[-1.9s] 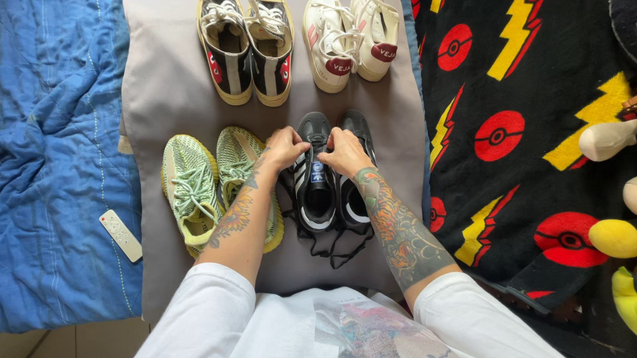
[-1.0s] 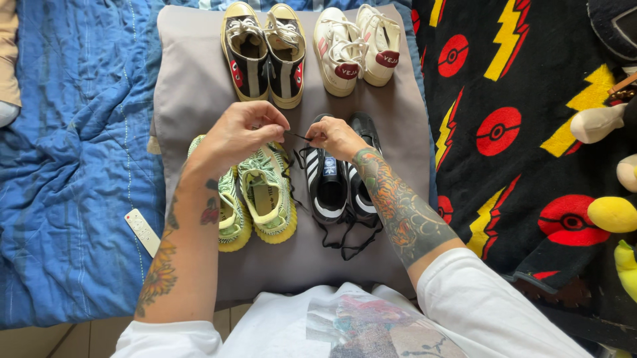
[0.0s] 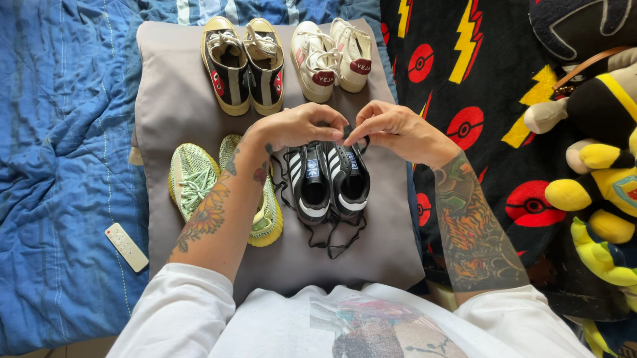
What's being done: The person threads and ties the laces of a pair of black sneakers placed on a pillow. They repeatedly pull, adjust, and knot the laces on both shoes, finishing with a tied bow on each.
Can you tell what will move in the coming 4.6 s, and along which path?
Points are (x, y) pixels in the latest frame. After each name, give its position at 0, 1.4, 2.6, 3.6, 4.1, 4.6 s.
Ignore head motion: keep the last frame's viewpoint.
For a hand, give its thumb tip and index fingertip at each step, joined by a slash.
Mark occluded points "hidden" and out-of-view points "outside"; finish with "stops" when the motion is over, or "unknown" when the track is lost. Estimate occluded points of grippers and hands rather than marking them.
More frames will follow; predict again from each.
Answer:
black shoelace: (347, 134) (317, 140) (317, 156) (336, 139) (388, 134) (318, 146)
left hand: (339, 137)/(343, 132) (317, 138)/(312, 145) (315, 155)/(314, 158) (312, 161)/(303, 160) (309, 169)/(292, 150) (308, 149)/(308, 144)
right hand: (368, 145)/(350, 143) (320, 138)/(318, 136) (326, 159)/(322, 152) (375, 120)/(375, 121) (559, 92)/(547, 100) (327, 148)/(328, 147)

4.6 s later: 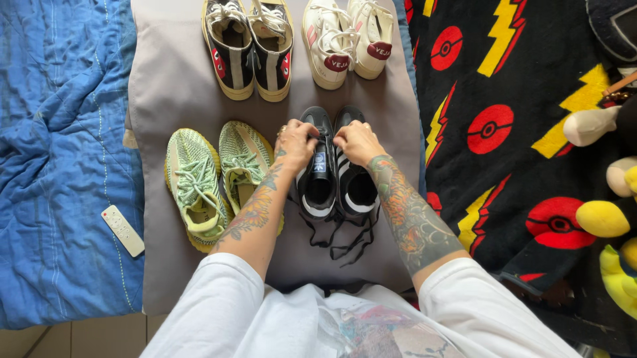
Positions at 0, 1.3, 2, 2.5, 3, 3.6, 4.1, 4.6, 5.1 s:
black sneaker with white stripes: (317, 165) (315, 166) (315, 167) (317, 168) (314, 165) (315, 165) (312, 176) stops
black shoelace: (325, 138) (328, 143) (328, 141) (326, 140) (322, 140) (335, 141) (365, 119) (334, 134) (329, 146)
left hand: (314, 141)/(314, 136) (322, 142)/(320, 138) (310, 156)/(296, 135) (316, 155)/(302, 138) (307, 151)/(308, 139) (316, 143)/(325, 132) (366, 128)/(365, 122) (344, 108)/(352, 116) (355, 90)/(365, 86)
right hand: (336, 141)/(336, 140) (337, 148)/(339, 142) (343, 138)/(343, 144) (339, 146)/(333, 135) (334, 144)/(334, 138) (346, 139)/(349, 146) (373, 119)/(368, 116) (331, 141)/(325, 145) (338, 143)/(334, 113)

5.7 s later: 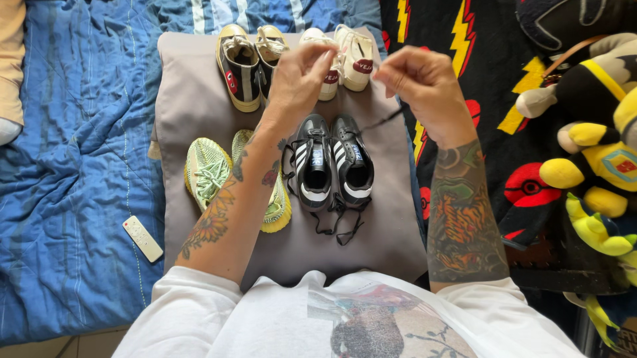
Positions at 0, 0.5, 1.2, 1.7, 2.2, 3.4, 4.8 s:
black shoelace: (366, 127) (313, 145) (306, 150) (279, 134) (255, 152) (312, 143) (311, 146)
left hand: (327, 58)/(331, 55) (305, 154)/(304, 149) (302, 149)/(303, 151) (208, 101)/(215, 102) (195, 116)/(195, 120) (305, 147)/(307, 143) (303, 150)/(302, 150)
right hand: (379, 70)/(377, 75) (318, 149)/(320, 147) (309, 148)/(312, 147) (321, 166)/(338, 141) (322, 166)/(337, 146) (321, 147)/(322, 143) (325, 145)/(323, 141)

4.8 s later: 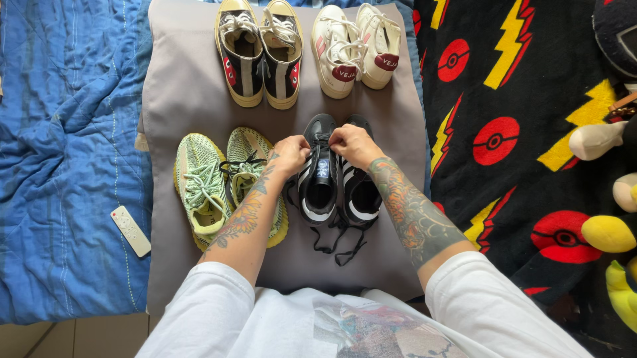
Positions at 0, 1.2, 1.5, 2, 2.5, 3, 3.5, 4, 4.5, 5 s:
black sneaker with white stripes: (320, 170) (323, 168) (325, 172) (316, 174) (322, 183) (313, 178) stops
black shoelace: (318, 145) (328, 160) (325, 158) (316, 149) (326, 155) (317, 152) (317, 152) (307, 154) (295, 151) (261, 153)
left hand: (309, 150)/(307, 148) (307, 148)/(306, 147) (300, 155)/(302, 152) (304, 156)/(301, 152) (326, 165)/(316, 149) (312, 153)/(306, 148) (313, 159)/(304, 158) (292, 156)/(294, 158) (285, 153)/(285, 153) (231, 153)/(231, 163)
right hand: (333, 146)/(332, 142) (601, 105)/(612, 93) (417, 113)/(414, 105) (326, 150)/(327, 144) (329, 168)/(339, 152) (323, 166)/(332, 150) (325, 164)/(334, 150) (327, 163)/(334, 148) (311, 156)/(308, 151) (293, 157)/(292, 150)

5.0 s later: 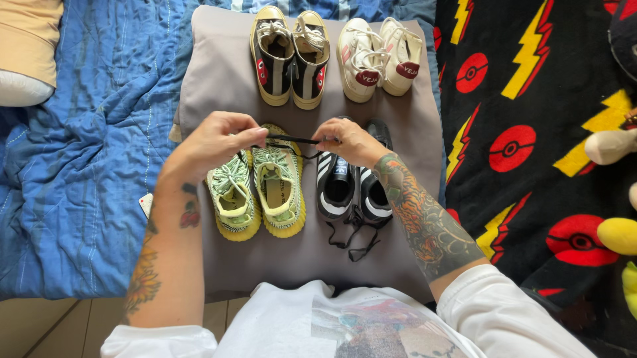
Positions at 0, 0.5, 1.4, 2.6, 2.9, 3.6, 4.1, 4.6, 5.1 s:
black shoelace: (291, 139) (306, 172) (354, 134) (390, 112) (379, 117) (349, 134) (356, 149) stops
left hand: (265, 133)/(264, 144) (292, 131)/(301, 151) (339, 146)/(337, 139) (371, 117)/(369, 121) (345, 111)/(345, 120) (354, 135)/(350, 131) (351, 153)/(348, 153) stops
right hand: (318, 146)/(317, 140) (354, 160)/(350, 157) (388, 122)/(387, 123) (431, 104)/(433, 101) (429, 120)/(425, 114) (354, 132)/(360, 124) (363, 164)/(361, 157) stops

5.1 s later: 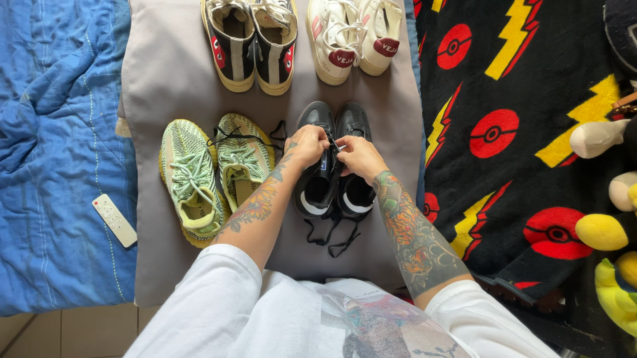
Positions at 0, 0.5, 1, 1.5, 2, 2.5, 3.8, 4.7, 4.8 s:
black sneaker with white stripes: (316, 161) (316, 162) (316, 160) (316, 164) (318, 163) (315, 163) (309, 184) stops
black shoelace: (331, 143) (333, 144) (332, 143) (364, 133) (418, 139) (325, 136) (333, 104) (319, 84) (323, 86)
left hand: (328, 144)/(325, 144) (325, 148)/(326, 145) (330, 144)/(328, 141) (311, 160)/(294, 133) (313, 158)/(295, 134) (311, 152)/(299, 129) (345, 103)/(348, 100) (321, 67)/(318, 50) (311, 71)/(309, 63)
right hand: (340, 156)/(334, 144) (341, 155)/(335, 145) (340, 139)/(334, 145) (420, 123)/(417, 122) (589, 121)/(587, 126) (335, 149)/(335, 140) (368, 91)/(341, 92) (332, 87)/(321, 85) (337, 95)/(330, 91)

